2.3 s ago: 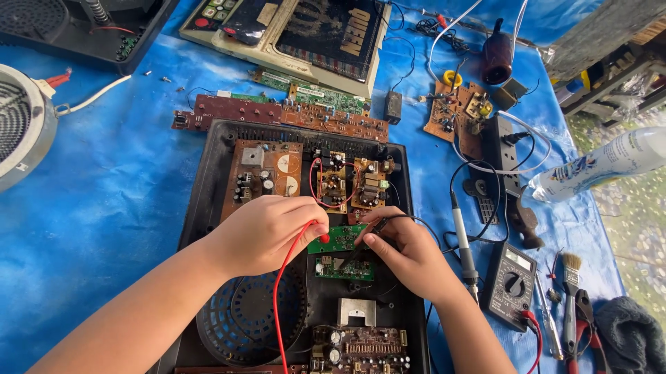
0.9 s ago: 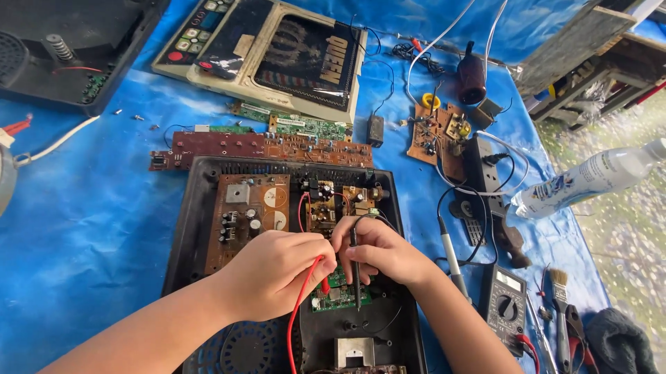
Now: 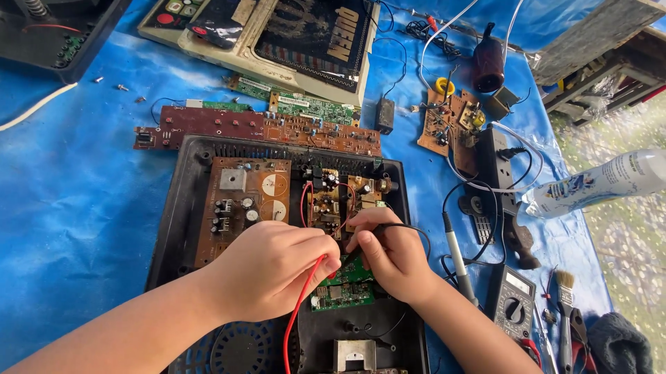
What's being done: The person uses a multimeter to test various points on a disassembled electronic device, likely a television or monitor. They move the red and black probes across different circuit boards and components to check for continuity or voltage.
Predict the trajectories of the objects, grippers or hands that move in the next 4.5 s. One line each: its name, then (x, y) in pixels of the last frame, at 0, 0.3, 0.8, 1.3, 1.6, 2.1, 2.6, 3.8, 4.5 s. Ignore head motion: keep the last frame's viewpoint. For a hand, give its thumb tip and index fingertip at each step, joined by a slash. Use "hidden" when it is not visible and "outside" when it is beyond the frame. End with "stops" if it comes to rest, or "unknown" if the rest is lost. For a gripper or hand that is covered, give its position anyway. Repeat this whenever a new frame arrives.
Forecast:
red multimeter probe: (327, 265) (324, 261) (327, 254) (327, 257) (328, 263) (327, 262) (330, 268) (330, 275) (331, 279)
left hand: (327, 259)/(326, 273) (329, 262)/(329, 266) (327, 264)/(330, 263) (323, 273)/(331, 257) (333, 278)/(330, 264) (330, 274)/(329, 264) (330, 288)/(336, 267) (336, 295)/(326, 276) (336, 295)/(322, 280)
right hand: (365, 235)/(351, 225) (356, 244)/(366, 253) (355, 240)/(366, 249) (356, 243)/(350, 225) (359, 239)/(356, 239) (353, 240)/(361, 249) (348, 251)/(353, 241) stops

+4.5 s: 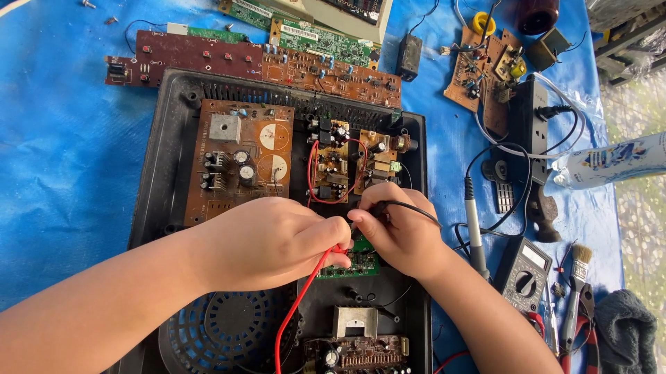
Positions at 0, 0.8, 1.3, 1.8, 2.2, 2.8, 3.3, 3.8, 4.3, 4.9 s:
black multimeter probe: (373, 211) (374, 210) (375, 211) (377, 209) (396, 220) (380, 204) (376, 201) (377, 204) (382, 191) (386, 176)
left hand: (341, 265)/(326, 249) (337, 262)/(331, 247) (335, 260)/(333, 246) stops
right hand: (353, 216)/(365, 207) (352, 216)/(363, 208) (355, 218)/(363, 208) (355, 215)/(363, 207) (398, 193)/(392, 212) (362, 196)/(355, 191) (362, 194)/(353, 190) (363, 198)/(355, 191) (367, 184)/(384, 212) (373, 172)/(384, 191)

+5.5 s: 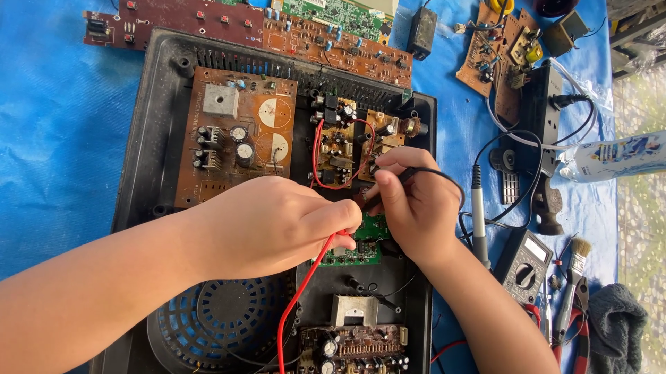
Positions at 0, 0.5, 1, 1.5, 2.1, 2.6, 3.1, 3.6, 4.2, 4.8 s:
red multimeter probe: (342, 232) (343, 233) (342, 233) (342, 232) (341, 219) (338, 217) (340, 223) (337, 227) (332, 232) (330, 233)
left hand: (343, 247)/(333, 231) (343, 247)/(333, 231) (339, 247)/(336, 231) (342, 246)/(335, 232) (338, 230)/(335, 218) (337, 229)/(333, 209) (339, 232)/(335, 220) (340, 236)/(335, 223) (339, 238)/(331, 227) (332, 232)/(334, 225)
right hand: (386, 175)/(381, 167) (378, 171)/(381, 170) (378, 173)/(377, 184) (379, 171)/(380, 173) (384, 176)/(383, 189) (384, 178)/(382, 184) stops

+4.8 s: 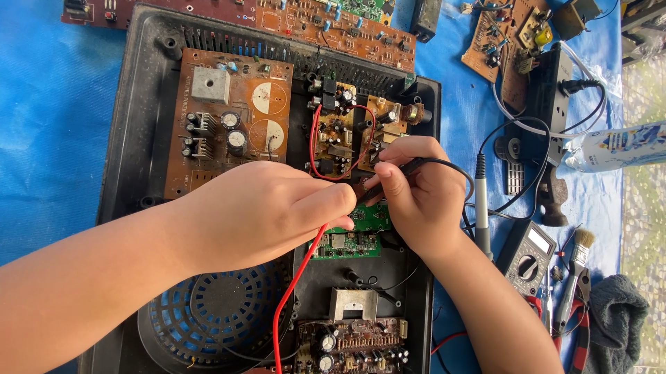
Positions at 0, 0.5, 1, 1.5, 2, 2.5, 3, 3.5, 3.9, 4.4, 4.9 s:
red multimeter probe: (327, 224) (326, 227) (327, 228) (329, 211) (328, 204) (309, 174) (328, 169) (321, 166) (322, 159) stops
black multimeter probe: (389, 180) (388, 180) (388, 181) (364, 199) (367, 195) (359, 201) (359, 212) (352, 207) (346, 206) (348, 204) (356, 193)
left hand: (328, 223)/(331, 216) (328, 224)/(330, 215) (328, 223)/(334, 215) (332, 212)/(328, 206) (321, 199)/(337, 195) (326, 182)/(319, 173) (326, 181)/(319, 173) (323, 179)/(326, 167) (317, 171)/(322, 159) stops
right hand: (385, 166)/(383, 169) (387, 165)/(383, 168) (385, 166)/(385, 175) (358, 215)/(351, 190) (359, 208)/(359, 186) (367, 212)/(363, 187) (370, 232)/(376, 207) (346, 223)/(340, 202) (343, 219)/(330, 198) (346, 215)/(333, 196) (355, 198)/(353, 184)

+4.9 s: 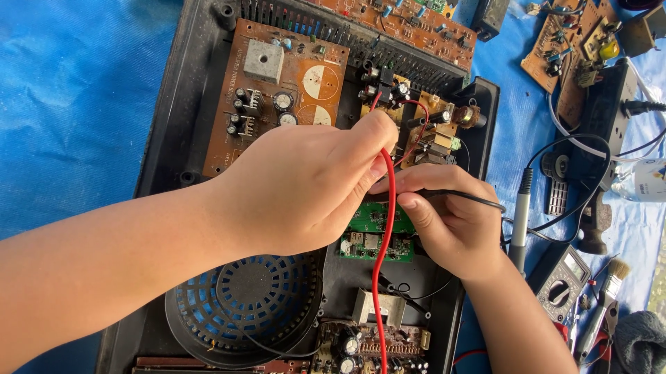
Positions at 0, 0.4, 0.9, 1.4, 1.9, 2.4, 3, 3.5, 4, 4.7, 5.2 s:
red multimeter probe: (383, 154) (378, 161) (385, 144) (386, 160) (379, 142) (390, 163) (386, 215) (393, 231) (374, 252) (397, 132) (373, 152)
black multimeter probe: (406, 194) (424, 183) (403, 194) (399, 224) (389, 212) (405, 207) (426, 218) (433, 221) (428, 228) (443, 137) (435, 138)
left hand: (376, 171)/(376, 155) (387, 182)/(385, 164) (383, 167)/(384, 148) (362, 174)/(371, 164) (368, 158)/(372, 151) (386, 180)/(371, 181) (391, 243)/(392, 223) (390, 245)/(391, 242) (386, 265)/(379, 259) (371, 177)/(410, 144) (374, 156)/(393, 148)
right hand: (405, 199)/(403, 184) (419, 180)/(414, 172) (411, 198)/(404, 179) (384, 236)/(370, 224) (400, 218)/(385, 211) (420, 206)/(402, 192) (406, 227)/(395, 210) (414, 224)/(401, 223) (415, 230)/(398, 234) (471, 150)/(447, 133) (452, 151)/(440, 132)

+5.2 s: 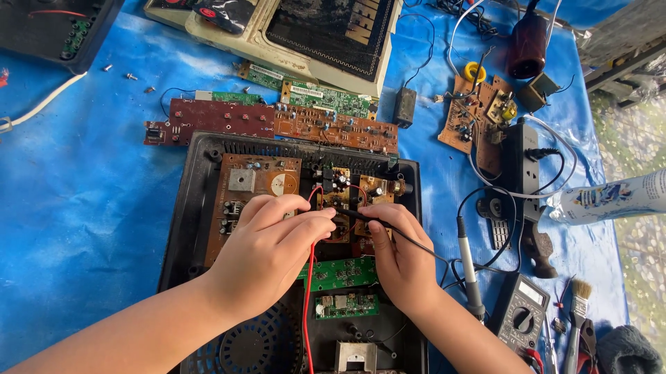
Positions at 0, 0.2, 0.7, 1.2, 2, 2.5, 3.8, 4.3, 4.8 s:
red multimeter probe: (316, 235) (315, 234) (316, 235) (312, 236) (314, 219) (311, 224) (190, 211) (171, 221) (171, 234)
black multimeter probe: (361, 216) (361, 216) (362, 216) (359, 216) (362, 213) (365, 212) (349, 216) (251, 237) (255, 258)
left hand: (319, 237)/(329, 230) (317, 234)/(332, 223) (317, 234)/(333, 227) (311, 232)/(330, 224) (310, 227)/(326, 208) (312, 229)/(326, 215) (190, 207)/(203, 198) (152, 208)/(167, 206) (157, 226)/(172, 223)
right hand: (374, 224)/(365, 211) (375, 223)/(365, 209) (372, 225)/(364, 208) (370, 226)/(362, 207) (382, 221)/(372, 198) (385, 218)/(376, 198) (396, 221)/(369, 199) (272, 237)/(258, 221) (265, 260)/(259, 237)

